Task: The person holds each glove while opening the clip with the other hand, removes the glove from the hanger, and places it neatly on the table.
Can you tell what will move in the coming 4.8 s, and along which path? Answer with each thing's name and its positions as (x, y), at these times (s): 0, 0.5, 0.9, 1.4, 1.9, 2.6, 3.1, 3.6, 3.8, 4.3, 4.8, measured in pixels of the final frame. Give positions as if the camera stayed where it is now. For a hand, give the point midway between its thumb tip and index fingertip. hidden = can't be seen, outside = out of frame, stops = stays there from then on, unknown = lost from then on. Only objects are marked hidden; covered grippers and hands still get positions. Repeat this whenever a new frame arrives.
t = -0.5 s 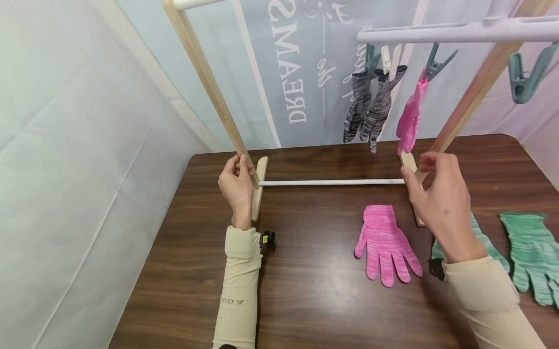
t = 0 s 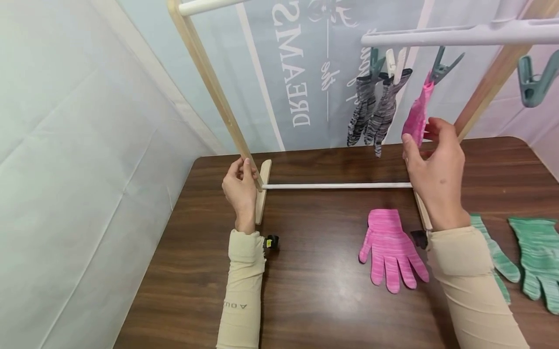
pink knit glove: (418, 118) (419, 125) (420, 133) (421, 136) (418, 140) (420, 141) (418, 147) (413, 148) (412, 148) (410, 149) (409, 156)
white plastic hanger with clips: (505, 33) (505, 33) (505, 33) (505, 33) (505, 33) (505, 33) (505, 33) (520, 34) stops
left hand: (250, 157) (252, 158) (248, 156) (308, 153) (382, 117) (421, 85) (450, 64) (465, 65) (468, 63) (464, 66) (459, 65)
right hand: (426, 124) (433, 131) (443, 136) (444, 140) (447, 145) (439, 144) (438, 144) (435, 143) (435, 145) (431, 148) (432, 151)

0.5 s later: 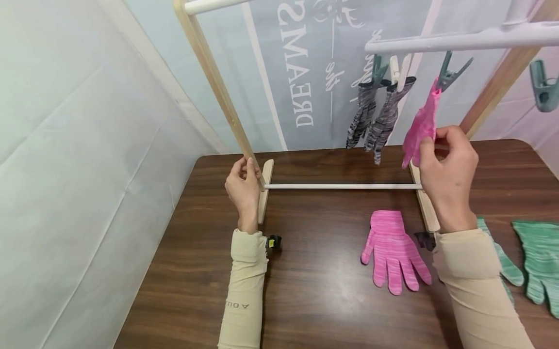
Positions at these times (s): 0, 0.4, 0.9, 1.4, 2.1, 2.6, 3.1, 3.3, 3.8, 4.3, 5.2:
pink knit glove: (422, 129) (422, 137) (424, 140) (421, 145) (422, 146) (420, 151) (415, 152) (414, 152) (412, 153) (411, 159) (402, 168)
white plastic hanger with clips: (514, 36) (514, 36) (514, 36) (514, 36) (514, 36) (514, 36) (525, 40) (525, 39) (523, 42) (524, 43) (501, 28)
left hand: (253, 156) (249, 154) (309, 153) (384, 119) (425, 87) (455, 67) (470, 68) (473, 67) (469, 70) (464, 69) (394, 112)
right hand: (436, 135) (446, 140) (446, 145) (449, 149) (441, 148) (440, 148) (437, 147) (438, 149) (433, 152) (434, 155) (430, 160)

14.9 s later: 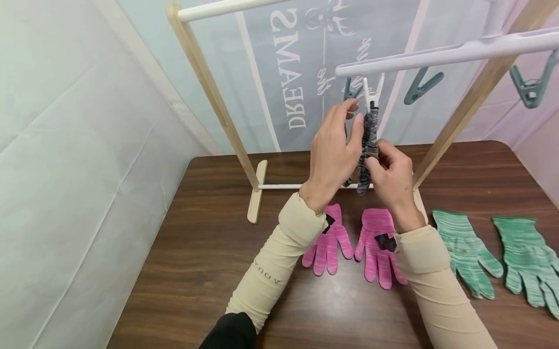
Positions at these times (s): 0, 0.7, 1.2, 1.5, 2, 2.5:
gray striped knit glove: (369, 146) (368, 157) (368, 159) (369, 161) (372, 172) (370, 173)
left hand: (366, 106) (386, 96) (385, 96) (385, 95) (387, 96) (390, 92)
right hand: (376, 157) (375, 157) (375, 159) (377, 159) (383, 166) (383, 168)

